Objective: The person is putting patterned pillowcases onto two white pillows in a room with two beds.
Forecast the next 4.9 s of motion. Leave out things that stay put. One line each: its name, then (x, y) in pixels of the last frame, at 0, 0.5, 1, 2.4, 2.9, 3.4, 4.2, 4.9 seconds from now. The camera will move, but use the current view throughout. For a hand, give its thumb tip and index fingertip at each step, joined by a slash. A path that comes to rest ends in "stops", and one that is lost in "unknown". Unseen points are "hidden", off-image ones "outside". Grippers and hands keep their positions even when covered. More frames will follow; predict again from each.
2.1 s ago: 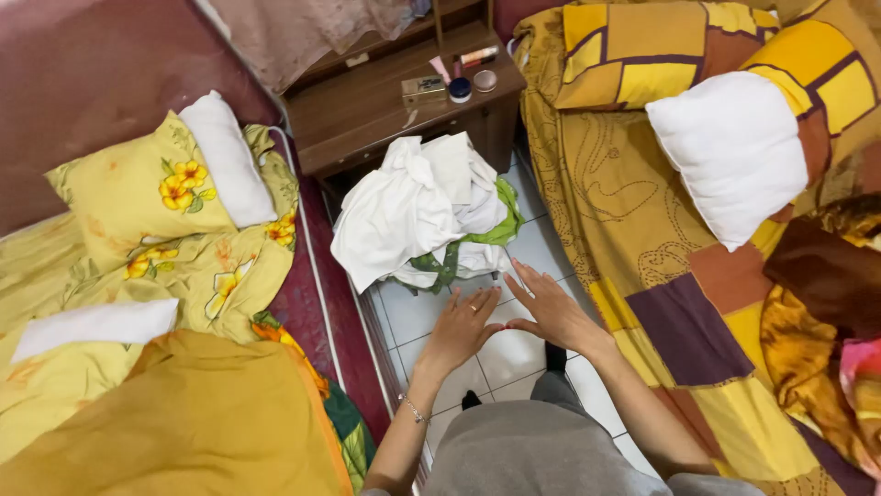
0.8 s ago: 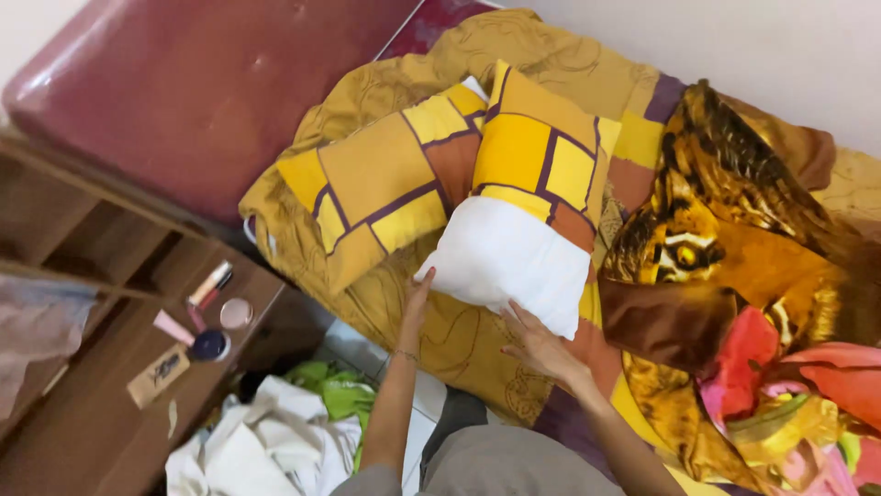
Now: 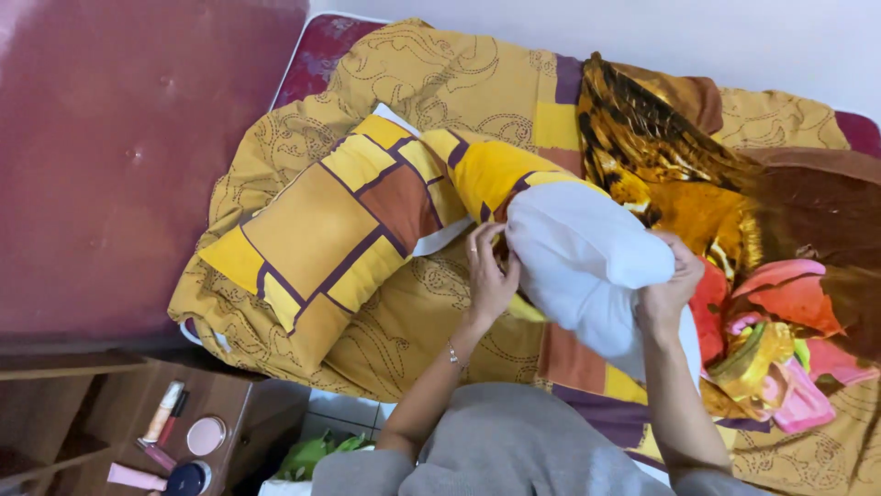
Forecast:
white pillow with yellow patchwork pillowcase: (557, 234) (524, 278) (537, 277) (562, 216) (513, 181) (520, 201) (517, 216) (515, 232)
left hand: (514, 251)/(500, 223) (473, 246)/(466, 221) (490, 267)/(493, 262) (414, 224)/(414, 214) (552, 239)/(544, 220) (538, 242)/(535, 240) (517, 227)/(519, 223) (527, 235)/(523, 230)
right hand: (640, 247)/(641, 237) (542, 331)/(530, 311) (524, 246)/(512, 222) (619, 192)/(609, 183) (598, 158)/(588, 149) (574, 211)/(625, 141) (580, 226)/(601, 188) (545, 241)/(557, 257)

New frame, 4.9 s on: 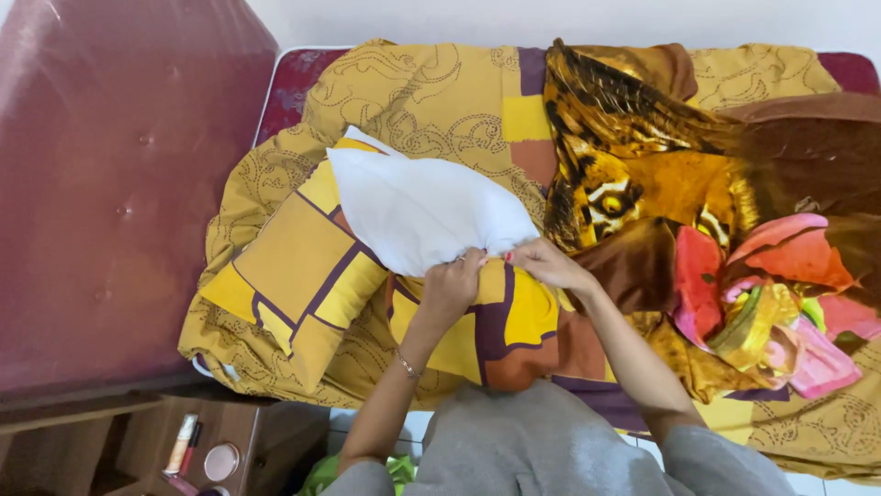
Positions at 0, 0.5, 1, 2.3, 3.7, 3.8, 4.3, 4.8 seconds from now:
white pillow with yellow patchwork pillowcase: (454, 262) (469, 273) (489, 261) (535, 303) (531, 339) (537, 338) (527, 332) (496, 323)
left hand: (484, 258)/(479, 253) (480, 254)/(478, 257) (450, 267)/(440, 265) (496, 247)/(488, 249) (521, 260)/(515, 256) (521, 266)/(518, 261) (540, 286)/(533, 276) (484, 287)/(476, 261)
right hand: (507, 260)/(523, 273) (496, 261)/(502, 205) (540, 278)/(520, 229) (493, 291)/(493, 242) (509, 285)/(505, 281) (510, 288)/(508, 284) (524, 315)/(508, 303) (542, 279)/(529, 263)

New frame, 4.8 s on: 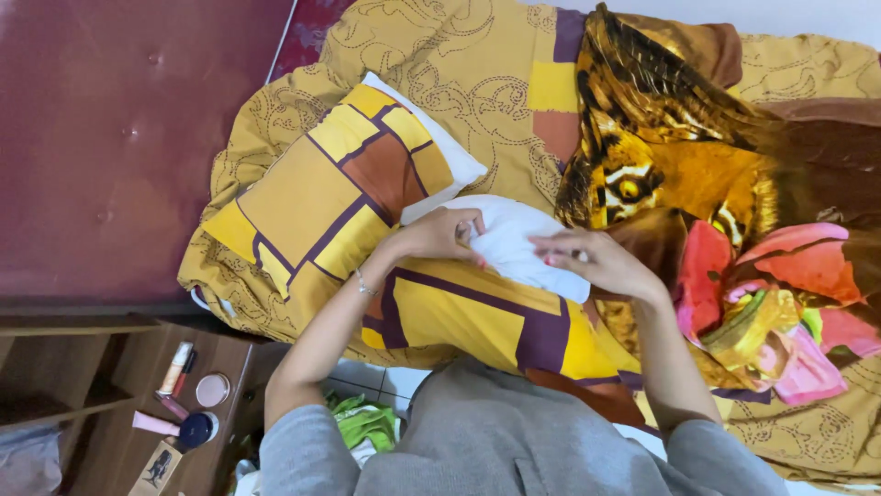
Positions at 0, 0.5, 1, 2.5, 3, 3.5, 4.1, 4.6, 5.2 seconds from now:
white pillow with yellow patchwork pillowcase: (493, 300) (479, 308) (540, 278) (611, 160) (548, 152) (580, 156) (571, 166) (600, 184) (602, 206)
left hand: (484, 262)/(478, 234) (497, 235)/(494, 224) (449, 233)/(448, 236) (510, 152)/(536, 123) (533, 208)/(551, 186) (519, 177)/(575, 186) (531, 143)/(590, 131) (592, 227)/(605, 192) (578, 203)/(574, 167)
right hand: (546, 259)/(534, 241) (515, 271)/(493, 279) (602, 212)/(603, 211) (690, 174)/(695, 131) (569, 218)/(578, 201) (564, 192)/(581, 189) (547, 246)/(552, 245) (585, 174)/(610, 155) (594, 177)/(605, 179)

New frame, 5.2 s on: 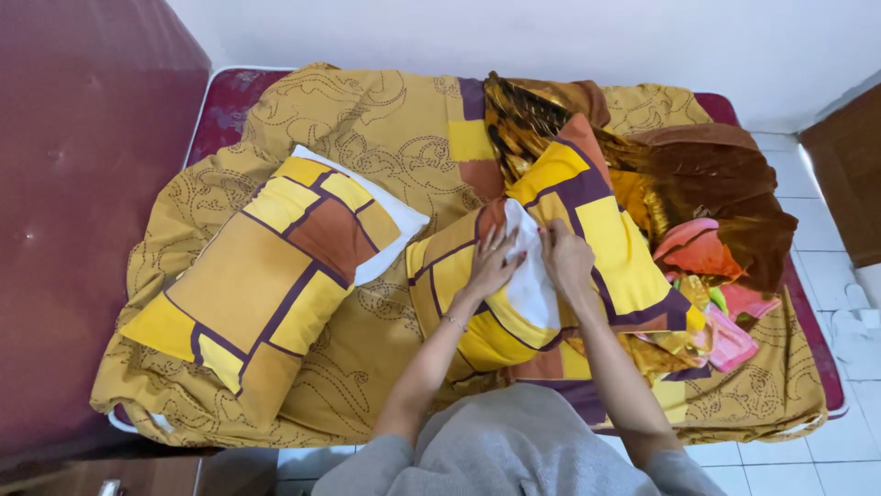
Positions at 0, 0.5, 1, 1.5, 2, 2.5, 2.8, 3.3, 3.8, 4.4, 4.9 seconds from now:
white pillow with yellow patchwork pillowcase: (548, 255) (542, 258) (534, 258) (520, 253) (451, 303) (456, 293) (458, 293) (444, 295) (456, 304) (442, 302) (418, 303)
left hand: (526, 253)/(516, 221) (519, 249)/(518, 230) (472, 197)/(470, 193) (451, 256)/(452, 235) (355, 311)/(361, 308) (483, 302)/(491, 297) (481, 310)/(482, 302) (416, 326)/(421, 334) (398, 323)/(414, 316) (365, 303)/(367, 289) (373, 338)/(387, 318)
right hand: (537, 230)/(547, 230) (527, 265)/(534, 261) (526, 316)/(510, 289) (612, 287)/(609, 279) (506, 326)/(503, 327) (505, 331)/(506, 331) (505, 342)/(503, 340) (484, 347)/(482, 347) (482, 363)/(480, 361) (476, 386)/(461, 379) (476, 329)/(465, 318)

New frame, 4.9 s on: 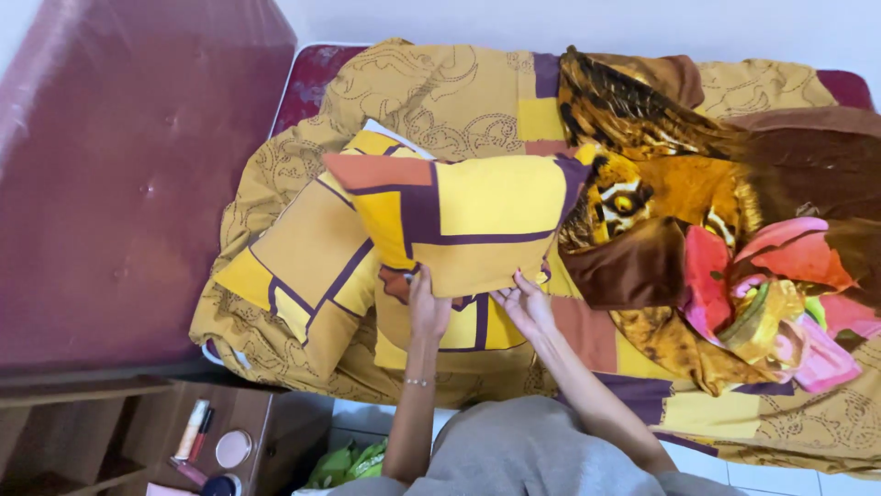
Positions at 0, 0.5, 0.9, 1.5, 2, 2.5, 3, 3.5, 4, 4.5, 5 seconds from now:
white pillow with yellow patchwork pillowcase: (465, 241) (439, 281) (462, 320) (462, 383) (408, 472) (543, 377) (555, 363) (557, 344) (577, 321) (562, 274) (564, 285)
left hand: (422, 267)/(435, 252) (409, 357)/(411, 346) (427, 378)/(430, 364) (388, 417)/(388, 404) outside/(358, 464) (412, 467)/(423, 444) (550, 350)/(536, 325) (433, 264)/(427, 274) (437, 227)/(439, 231) (452, 229)/(428, 223) (464, 299)/(440, 299)
right hand: (517, 271)/(508, 261) (522, 300)/(509, 296) (554, 336)/(535, 339) (575, 325)/(574, 329) outside outside (557, 366)/(559, 336) (686, 267)/(687, 277) (691, 230)/(690, 241) (662, 215)/(676, 202) (661, 268)/(674, 256)

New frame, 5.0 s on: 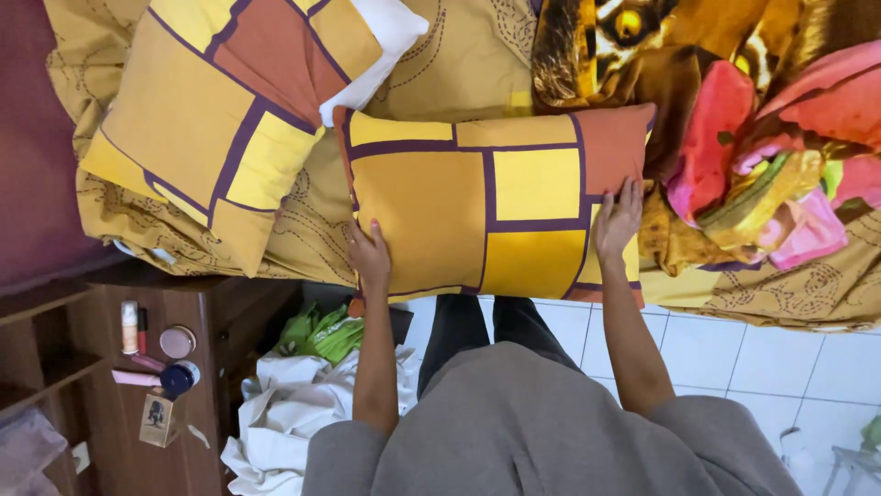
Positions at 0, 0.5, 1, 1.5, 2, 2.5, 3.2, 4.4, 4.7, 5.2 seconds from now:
white pillow with yellow patchwork pillowcase: (493, 207) (502, 211) (531, 231) (568, 256) (412, 427) outside outside outside outside outside
left hand: (377, 223)/(352, 220) (433, 269)/(402, 252) (466, 273)/(423, 257) (484, 314)/(514, 295) outside/(381, 461) outside outside outside outside outside
right hand: (607, 189)/(626, 171) (595, 253)/(632, 228) (645, 270)/(654, 252) (655, 294)/(657, 277) (551, 459)/(528, 413) outside outside outside outside outside

